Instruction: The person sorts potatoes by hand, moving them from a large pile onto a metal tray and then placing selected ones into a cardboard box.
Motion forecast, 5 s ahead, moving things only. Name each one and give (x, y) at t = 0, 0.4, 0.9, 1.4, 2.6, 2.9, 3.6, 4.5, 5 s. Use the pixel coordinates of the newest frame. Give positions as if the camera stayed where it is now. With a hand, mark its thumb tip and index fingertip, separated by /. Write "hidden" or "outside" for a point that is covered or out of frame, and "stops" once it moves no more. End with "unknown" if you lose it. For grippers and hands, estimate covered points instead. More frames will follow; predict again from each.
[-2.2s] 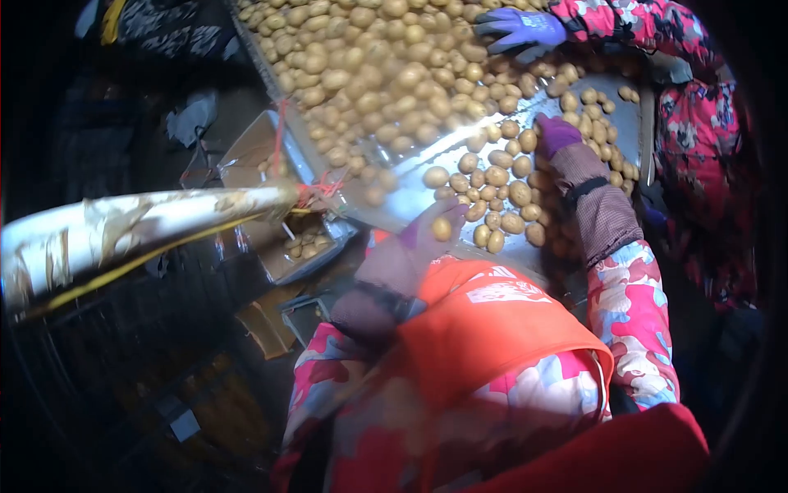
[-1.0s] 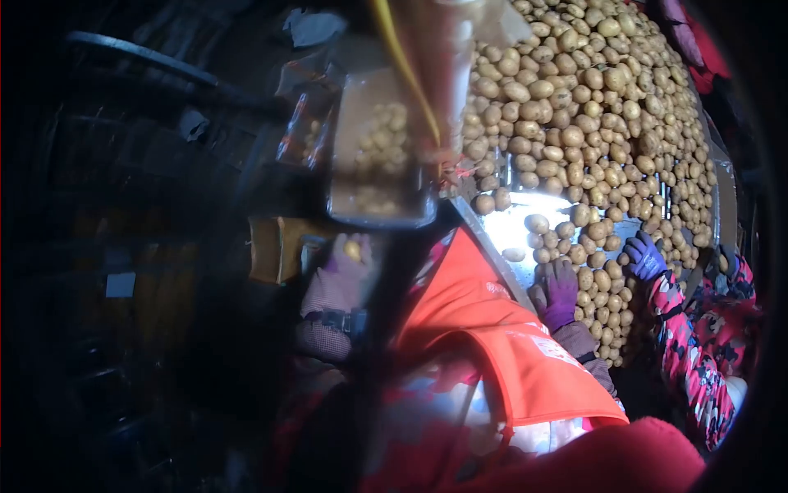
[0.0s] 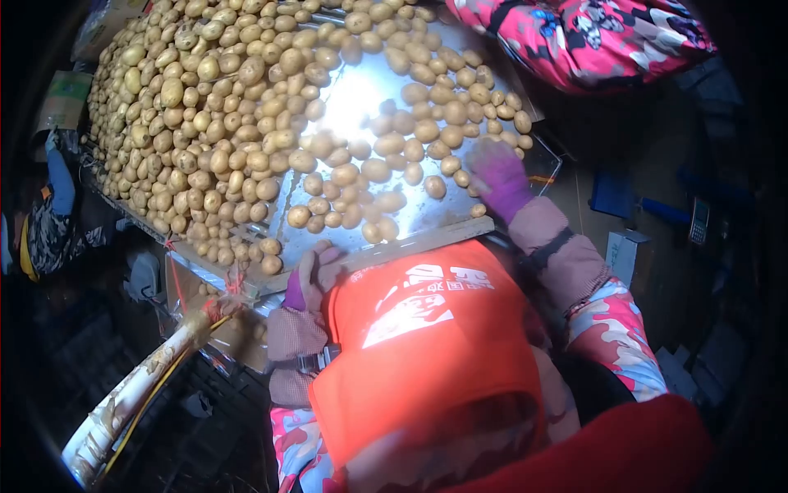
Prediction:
oblong potato: hidden hidden hidden hidden (344, 97) (321, 171) (338, 226) hidden hidden
left hand: (304, 253)/(322, 247) (305, 237)/(322, 237) (303, 239)/(321, 237) (302, 239)/(322, 236) (308, 242)/(323, 236) (309, 231)/(325, 220) (351, 232)/(337, 206) (236, 355)/(244, 339) (303, 250)/(317, 244)
right hand: (476, 171)/(475, 157) (404, 117)/(412, 94) (469, 192)/(462, 169) (393, 190)/(385, 177) (342, 106)/(341, 89) (320, 169)/(319, 167) (383, 122)/(379, 97) (355, 106)/(356, 80) (337, 100)/(350, 82)

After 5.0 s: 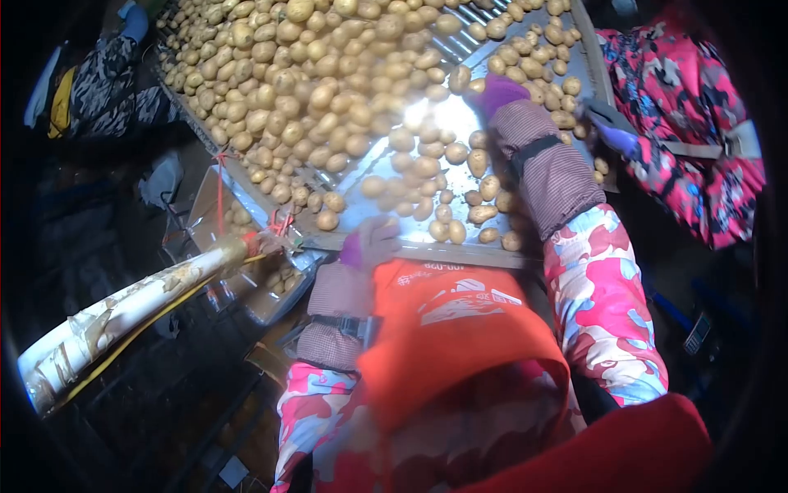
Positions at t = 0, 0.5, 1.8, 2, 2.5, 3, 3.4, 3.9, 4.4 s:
oval yellow potato: hidden (451, 119) (392, 240) (393, 241) (266, 337) hidden hidden hidden hidden
oval yellow potato: hidden hidden hidden hidden hidden hidden hidden (452, 243) (415, 256)
left hand: (373, 219)/(384, 218) (381, 214)/(395, 210) (371, 230)/(393, 212) (376, 229)/(396, 211) (259, 334)/(267, 320) (372, 238)/(386, 231) (401, 214)/(412, 214) (458, 209)/(476, 207) (408, 229)/(430, 222)
right hand: (470, 96)/(483, 86) (459, 127)/(457, 107) (476, 223)/(474, 199) (478, 221)/(474, 197) (481, 219)/(480, 191) (561, 226)/(567, 210) (541, 137)/(540, 115) (527, 232)/(530, 209) (480, 243)/(476, 211)

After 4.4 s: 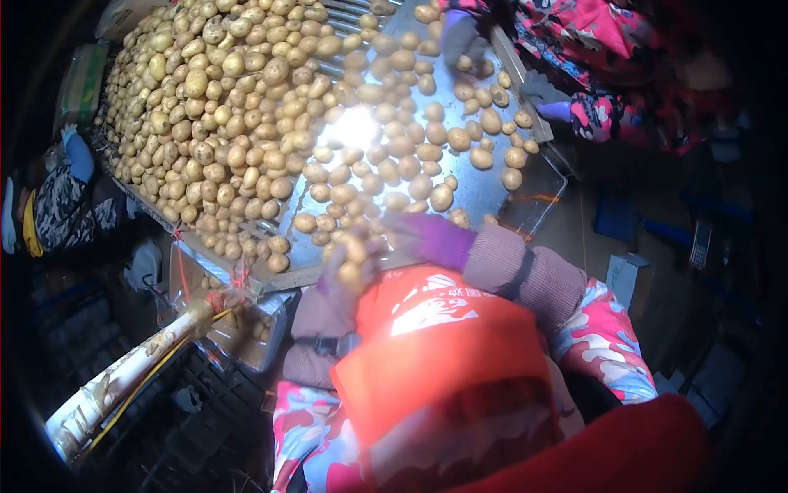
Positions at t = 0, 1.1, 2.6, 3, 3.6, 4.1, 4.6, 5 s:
oval yellow potato: (351, 274) (351, 258) (323, 253) (230, 346) hidden hidden hidden hidden
oval yellow potato: hidden hidden (382, 204) (417, 215) (324, 271) (332, 275) hidden hidden
left hand: (335, 251)/(357, 238) (327, 237)/(347, 225) (304, 241)/(333, 220) (215, 330)/(224, 317) (296, 248)/(329, 229) (316, 258)/(346, 248) (252, 331)/(257, 317) (307, 245)/(323, 241)
right hand: (403, 243)/(389, 213) (426, 215)/(418, 194) (396, 189)/(385, 177) (434, 213)/(423, 203) (329, 281)/(297, 251) (351, 270)/(333, 252) (456, 202)/(448, 188) (385, 237)/(372, 215)

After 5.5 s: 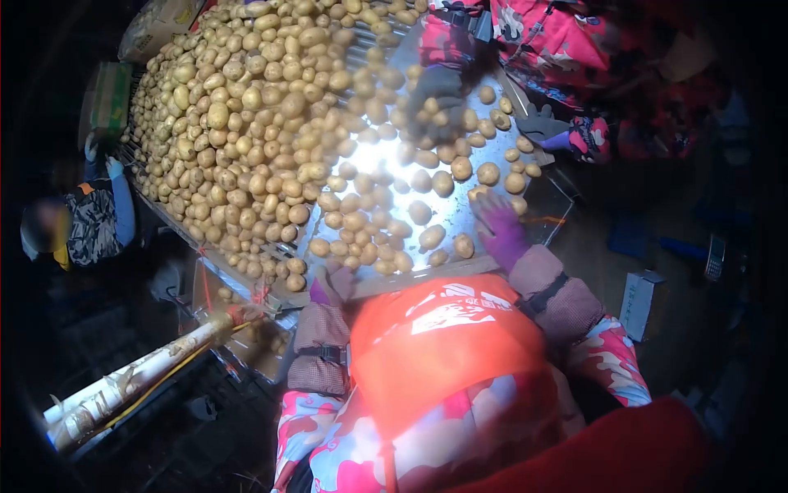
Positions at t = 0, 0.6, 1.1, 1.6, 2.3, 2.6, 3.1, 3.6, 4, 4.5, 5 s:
left hand: (316, 265)/(338, 262) (317, 264)/(339, 265) (322, 265)/(343, 266) (327, 263)/(342, 259) (341, 274)/(347, 273) (348, 263)/(355, 259) (325, 262)/(344, 259) stops
right hand: (478, 225)/(472, 205) (396, 194)/(389, 171) (450, 147)/(438, 129) (433, 213)/(416, 195) (417, 254)/(412, 238) (371, 261)/(361, 251) (479, 225)/(470, 207) (402, 130)/(397, 115) (340, 172)/(324, 154) (426, 122)/(424, 103) (470, 209)/(464, 189)

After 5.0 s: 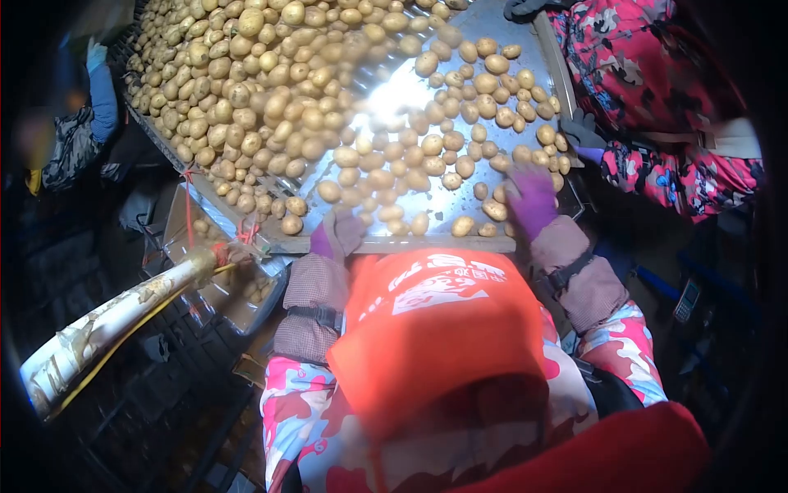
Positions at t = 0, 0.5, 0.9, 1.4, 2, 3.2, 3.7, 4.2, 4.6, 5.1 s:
handful of small potatoes: hidden hidden hidden hidden hidden hidden (470, 147) (468, 183) (413, 220) (402, 234)
left hand: (330, 210)/(350, 211) (327, 209)/(348, 211) (325, 209)/(349, 209) (327, 208)/(349, 210) (324, 210)/(347, 212) (326, 212)/(348, 213) (328, 208)/(352, 209) (340, 207)/(360, 204) (398, 204)/(418, 200) (404, 213)/(412, 213)
right hand: (503, 188)/(501, 167) (507, 170)/(512, 147) (480, 110)/(490, 86) (485, 170)/(484, 155) (440, 134)/(439, 124) (425, 125)/(423, 115) (465, 140)/(460, 136) (457, 177)/(452, 160) (486, 193)/(481, 175) (500, 162)/(505, 156)

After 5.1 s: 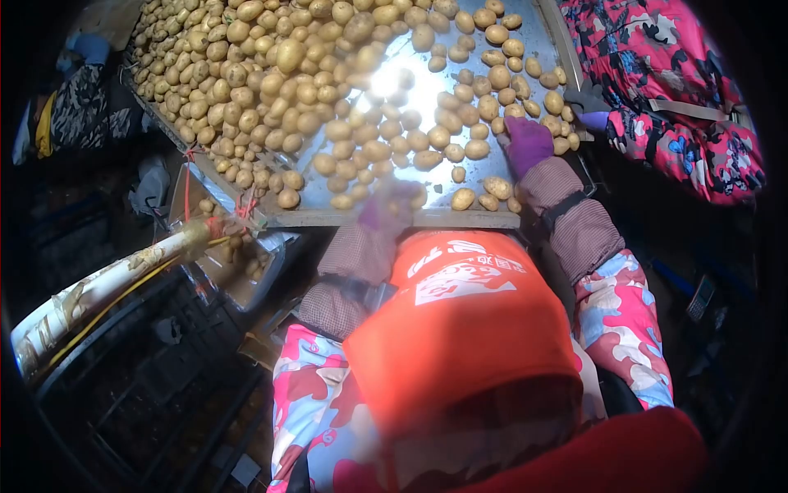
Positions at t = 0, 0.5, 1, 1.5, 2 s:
handful of small potatoes: (396, 207) (388, 223) (394, 229) (356, 254) (321, 300)
left hand: (398, 185)/(408, 186) (392, 200)/(402, 189) (377, 207)/(396, 200) (341, 231)/(359, 221) (302, 295)/(306, 284)
right hand: (504, 134)/(508, 128) (453, 181)/(446, 172) (398, 191)/(389, 171) (367, 202)/(355, 194) (376, 197)/(353, 178)

